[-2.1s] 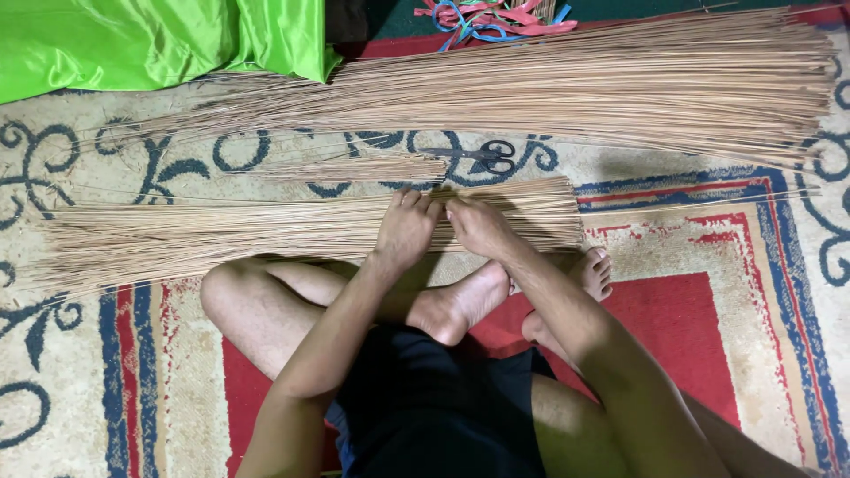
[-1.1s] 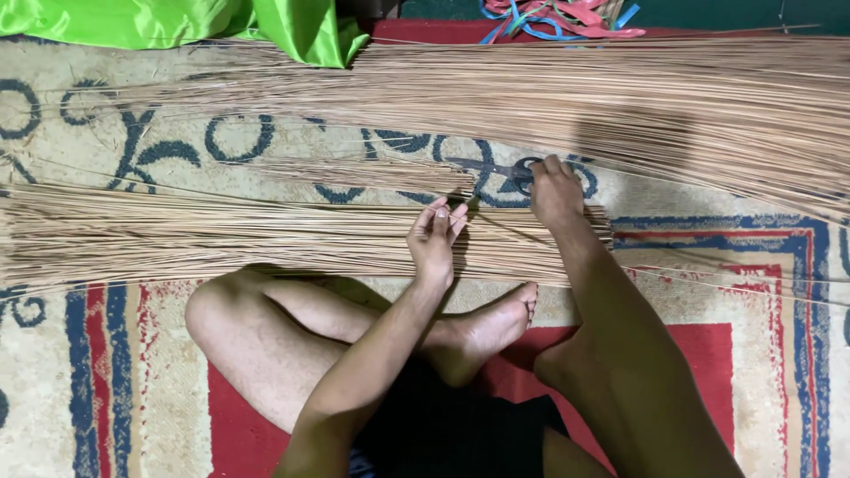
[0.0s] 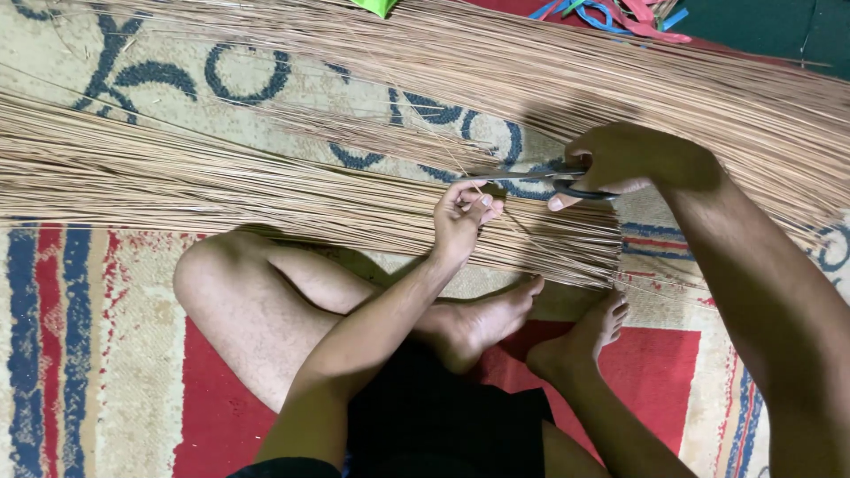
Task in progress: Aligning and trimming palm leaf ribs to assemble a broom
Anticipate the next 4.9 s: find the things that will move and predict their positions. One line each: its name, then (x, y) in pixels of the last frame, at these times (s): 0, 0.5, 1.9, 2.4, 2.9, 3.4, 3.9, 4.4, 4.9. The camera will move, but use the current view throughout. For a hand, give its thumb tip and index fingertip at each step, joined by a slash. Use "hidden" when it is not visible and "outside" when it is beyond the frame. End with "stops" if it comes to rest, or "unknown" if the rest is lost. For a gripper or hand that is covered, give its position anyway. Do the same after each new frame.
black-handled scissors: (545, 178) (536, 171) (543, 147) (541, 162) (546, 168) stops
single thin palm rib: (502, 208) (501, 208) (501, 207) (499, 208) (494, 203) (496, 235) (498, 246) (506, 255) hidden
bundle of trimmed palm ribs: (305, 202) (305, 202) (305, 202) (305, 202) (305, 202) (305, 202) (305, 202) (305, 202) (347, 206)
left hand: (487, 195)/(484, 181) (490, 197)/(487, 182) (480, 196)/(475, 183) (466, 199)/(461, 188) (391, 165)/(379, 154) (472, 248)/(481, 242) (441, 246)/(443, 243) (479, 263)/(480, 257) (396, 220)/(394, 218)
right hand: (550, 205)/(575, 185) (540, 202)/(574, 177) (565, 170)/(572, 155) (563, 179)/(566, 169) (531, 233)/(526, 238) (513, 251)/(505, 247) (539, 266)/(526, 260) (519, 268)/(514, 265) (559, 254)/(551, 249)

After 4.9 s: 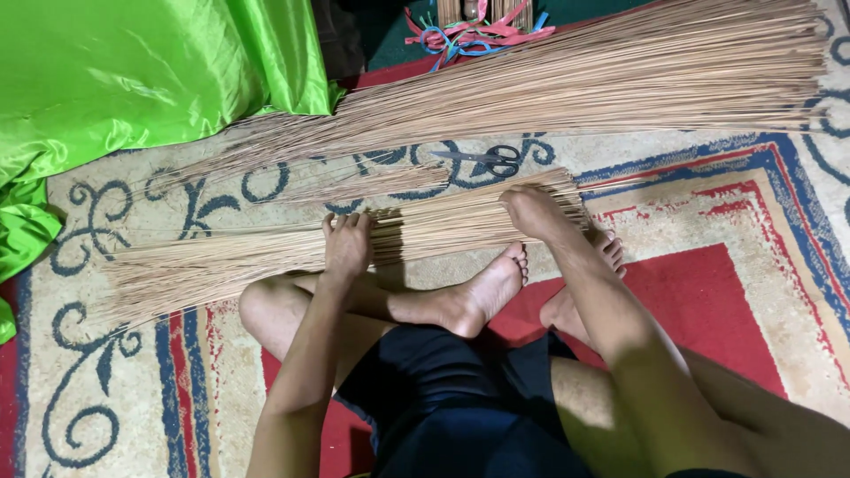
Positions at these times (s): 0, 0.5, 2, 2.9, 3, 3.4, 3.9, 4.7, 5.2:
single thin palm rib: hidden hidden hidden hidden hidden (403, 140) (396, 136) (451, 180) (450, 180)
left hand: (367, 227)/(367, 227) (390, 233)/(395, 225) (402, 235)/(399, 234) (369, 162)/(366, 158) (369, 162)/(368, 159) (368, 181)/(374, 170) (367, 178)/(371, 167) (383, 190)/(383, 191) (430, 196)/(431, 194)
right hand: (508, 208)/(503, 208) (498, 212)/(494, 209) (514, 204)/(512, 199) (424, 142)/(424, 136) (423, 143)/(423, 138) (421, 142)/(420, 135) (420, 135)/(419, 131) (490, 179)/(490, 177) (464, 186)/(462, 184)

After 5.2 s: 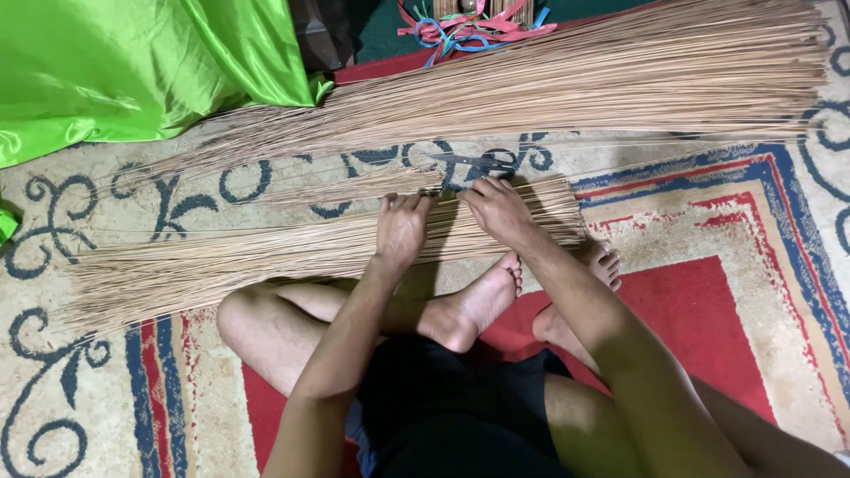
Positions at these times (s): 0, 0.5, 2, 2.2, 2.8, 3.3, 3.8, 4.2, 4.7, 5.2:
single thin palm rib: (449, 194) (449, 199) (527, 181) (525, 193) (525, 191) (533, 167) (541, 164) (538, 165) (518, 181) (509, 186)
left hand: (428, 211)/(429, 209) (407, 218)/(412, 216) (487, 199)/(485, 202) (485, 201)/(483, 205) (479, 202)/(476, 203) (489, 184)/(492, 186) (494, 182)/(502, 181) (482, 181)/(480, 192) (500, 190)/(501, 193) (489, 196)/(494, 198)
right hand: (464, 200)/(462, 198) (481, 203)/(482, 200) (565, 186)/(560, 184) (566, 198)/(562, 195) (572, 193)/(569, 186) (589, 151)/(599, 135) (596, 147)/(609, 128) (598, 147)/(618, 127) (532, 188)/(526, 186) (524, 193)/(520, 192)

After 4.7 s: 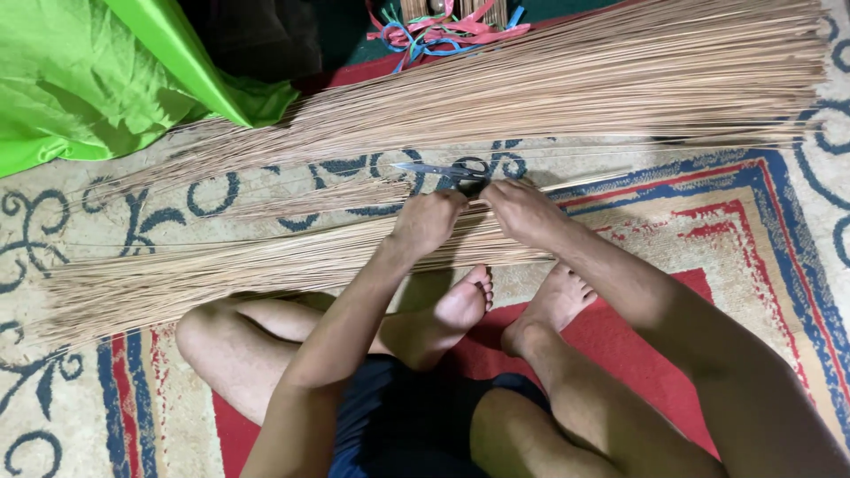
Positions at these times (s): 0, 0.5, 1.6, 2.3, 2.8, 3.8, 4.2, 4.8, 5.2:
single thin palm rib: (475, 200) (468, 204) (470, 202) (466, 209) (465, 207) (431, 203) (429, 199) (434, 204) (435, 205)
left hand: (457, 211)/(460, 213) (447, 216)/(453, 217) (409, 227)/(416, 225) (422, 226)/(427, 223) (411, 224)/(415, 223) (411, 202)/(409, 186) (421, 198)/(420, 186) (409, 198)/(406, 189) (413, 202)/(410, 193)
right hand: (491, 208)/(484, 205) (483, 212)/(481, 211) (527, 203)/(520, 199) (510, 214)/(503, 212) (518, 211)/(517, 213) (441, 209)/(443, 216) (434, 205)/(434, 217) (468, 179)/(475, 167) (477, 188)/(492, 173)

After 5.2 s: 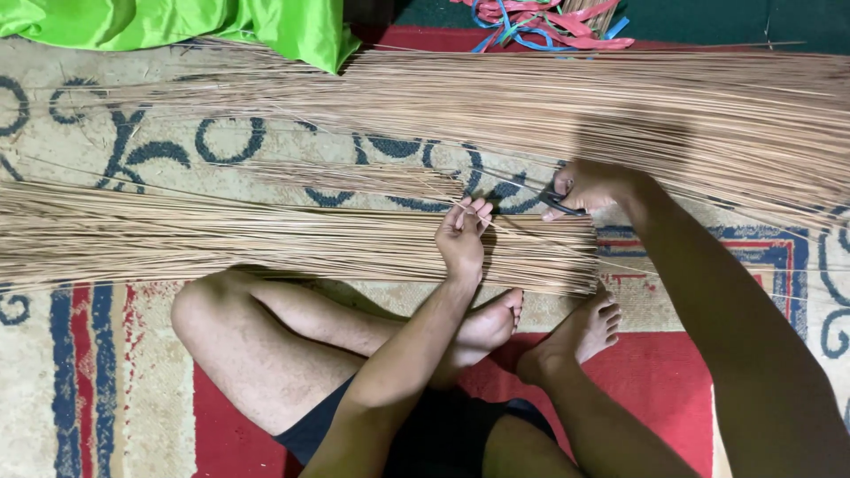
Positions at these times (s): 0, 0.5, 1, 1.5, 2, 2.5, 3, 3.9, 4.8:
black-handled scissors: (538, 191) (511, 192) (504, 188) (498, 190) (494, 191) (487, 197) (500, 175) (519, 181) (519, 181)
single thin palm rib: (494, 219) (490, 222) (491, 225) (493, 226) (492, 226) (491, 231) (491, 231) (473, 217) (490, 224)
left hand: (470, 210)/(469, 198) (472, 213)/(470, 199) (472, 212)/(473, 200) (475, 214)/(475, 200) (474, 215)/(473, 199) (467, 219)/(465, 206) (462, 219)/(461, 206) (382, 195)/(357, 187) (411, 232)/(412, 226)
right hand: (550, 217)/(564, 202) (540, 213)/(543, 190) (532, 207)/(544, 182) (527, 209)/(534, 185) (519, 211)/(523, 184) (506, 209)/(512, 183) (527, 192)/(532, 179) (518, 231)/(513, 233) (550, 241)/(546, 242)

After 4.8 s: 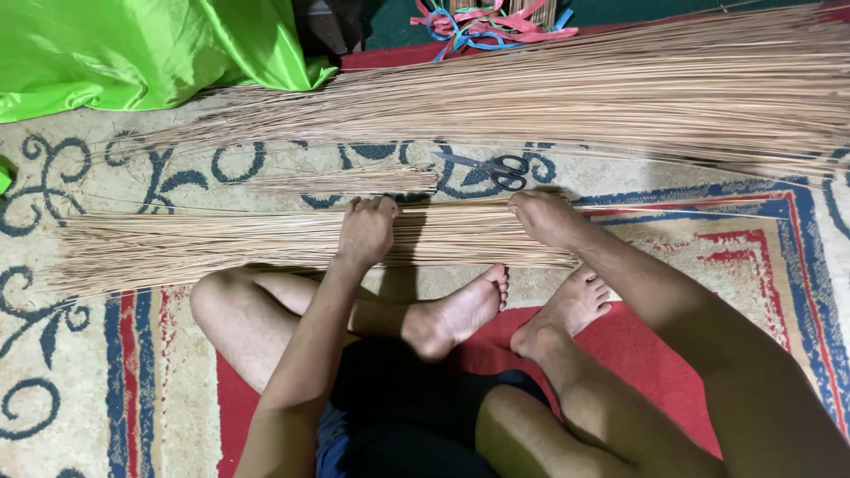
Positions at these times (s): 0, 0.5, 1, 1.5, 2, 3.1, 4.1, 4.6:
left hand: (389, 220)/(391, 216) (416, 222)/(413, 221) (454, 228)/(450, 225) (389, 232)/(388, 233) (405, 235)/(404, 235) (396, 236)/(394, 214) (416, 250)/(404, 214) (384, 157)/(385, 152)
right hand: (516, 213)/(514, 214) (502, 218)/(499, 218) (485, 228)/(480, 228) (513, 234)/(504, 224) (524, 230)/(518, 225) (601, 188)/(590, 200) (558, 187)/(579, 188) (477, 175)/(474, 165)

